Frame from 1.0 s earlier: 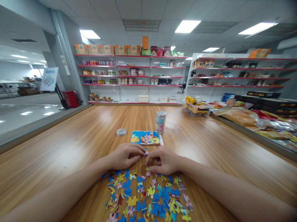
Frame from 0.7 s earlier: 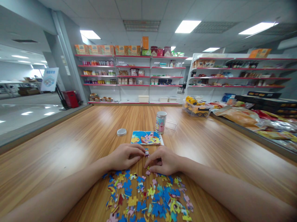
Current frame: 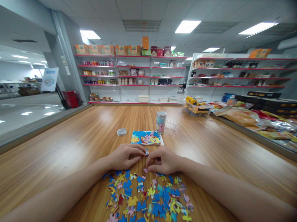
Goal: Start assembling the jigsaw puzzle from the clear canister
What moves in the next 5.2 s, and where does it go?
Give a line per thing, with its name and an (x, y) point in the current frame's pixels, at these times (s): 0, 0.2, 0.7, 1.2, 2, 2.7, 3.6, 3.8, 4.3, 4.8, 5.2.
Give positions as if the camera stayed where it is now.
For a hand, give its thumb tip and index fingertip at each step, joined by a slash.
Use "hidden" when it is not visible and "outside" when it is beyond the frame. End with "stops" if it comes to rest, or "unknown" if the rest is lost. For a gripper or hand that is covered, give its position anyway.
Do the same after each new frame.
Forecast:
pink puzzle piece: (146, 170) (146, 171) (147, 170) (147, 168) (146, 161) (146, 160) (147, 159) (147, 158) (148, 157) stops
yellow puzzle piece: hidden hidden hidden (150, 172) (144, 165) (144, 165) (145, 163) (147, 163) (149, 161) stops
right hand: (149, 170)/(147, 168) (150, 171)/(147, 168) (150, 171)/(150, 169) (152, 169)/(146, 168) (149, 161)/(148, 158) (148, 164)/(147, 161) (150, 162)/(147, 160) (152, 161)/(148, 161) (150, 159)/(150, 157) stops

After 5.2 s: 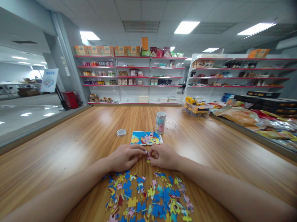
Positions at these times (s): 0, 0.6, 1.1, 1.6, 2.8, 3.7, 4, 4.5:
right hand: (150, 159)/(150, 157) (151, 158)/(150, 157) (151, 158)/(149, 158) (150, 158)/(150, 158) (150, 162)/(150, 157) (151, 160)/(154, 163) (151, 159)/(153, 162) (153, 162)/(156, 167)

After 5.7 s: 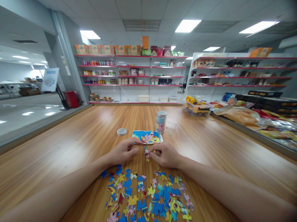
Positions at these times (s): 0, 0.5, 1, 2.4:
left hand: (139, 150)/(144, 146) (141, 156)/(146, 157) (140, 156)/(146, 157) (142, 176)/(146, 177)

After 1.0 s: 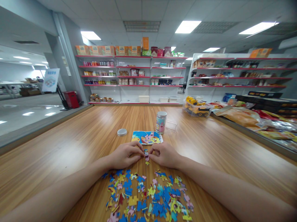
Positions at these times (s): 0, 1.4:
left hand: (140, 157)/(146, 157) (142, 176)/(146, 177)

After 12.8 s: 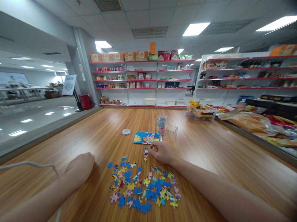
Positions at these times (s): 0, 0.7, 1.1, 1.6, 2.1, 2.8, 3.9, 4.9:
left hand: (88, 163)/(91, 165) (94, 129)/(98, 131) (113, 128)/(111, 135) (130, 134)/(125, 137) (132, 134)/(126, 138) (137, 141)/(133, 146) (130, 127)/(126, 133) (147, 151)/(139, 150)
right hand: (150, 149)/(151, 152) (151, 150)/(151, 152) (151, 154)/(151, 155) (150, 153)/(150, 154) (151, 157)/(147, 158) (148, 157)/(143, 157) unknown

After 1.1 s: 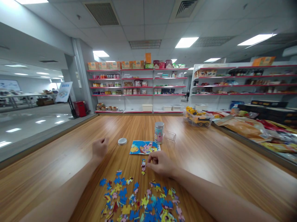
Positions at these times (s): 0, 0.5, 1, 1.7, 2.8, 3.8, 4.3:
left hand: (108, 138)/(105, 146) (126, 143)/(120, 147) (128, 144)/(121, 148) (134, 152)/(129, 158) (125, 136)/(121, 142) (144, 162)/(135, 161) (138, 168)/(130, 164)
right hand: (149, 166)/(149, 167) (148, 165)/(147, 166) (148, 170)/(144, 171) (145, 170)/(140, 170) unknown

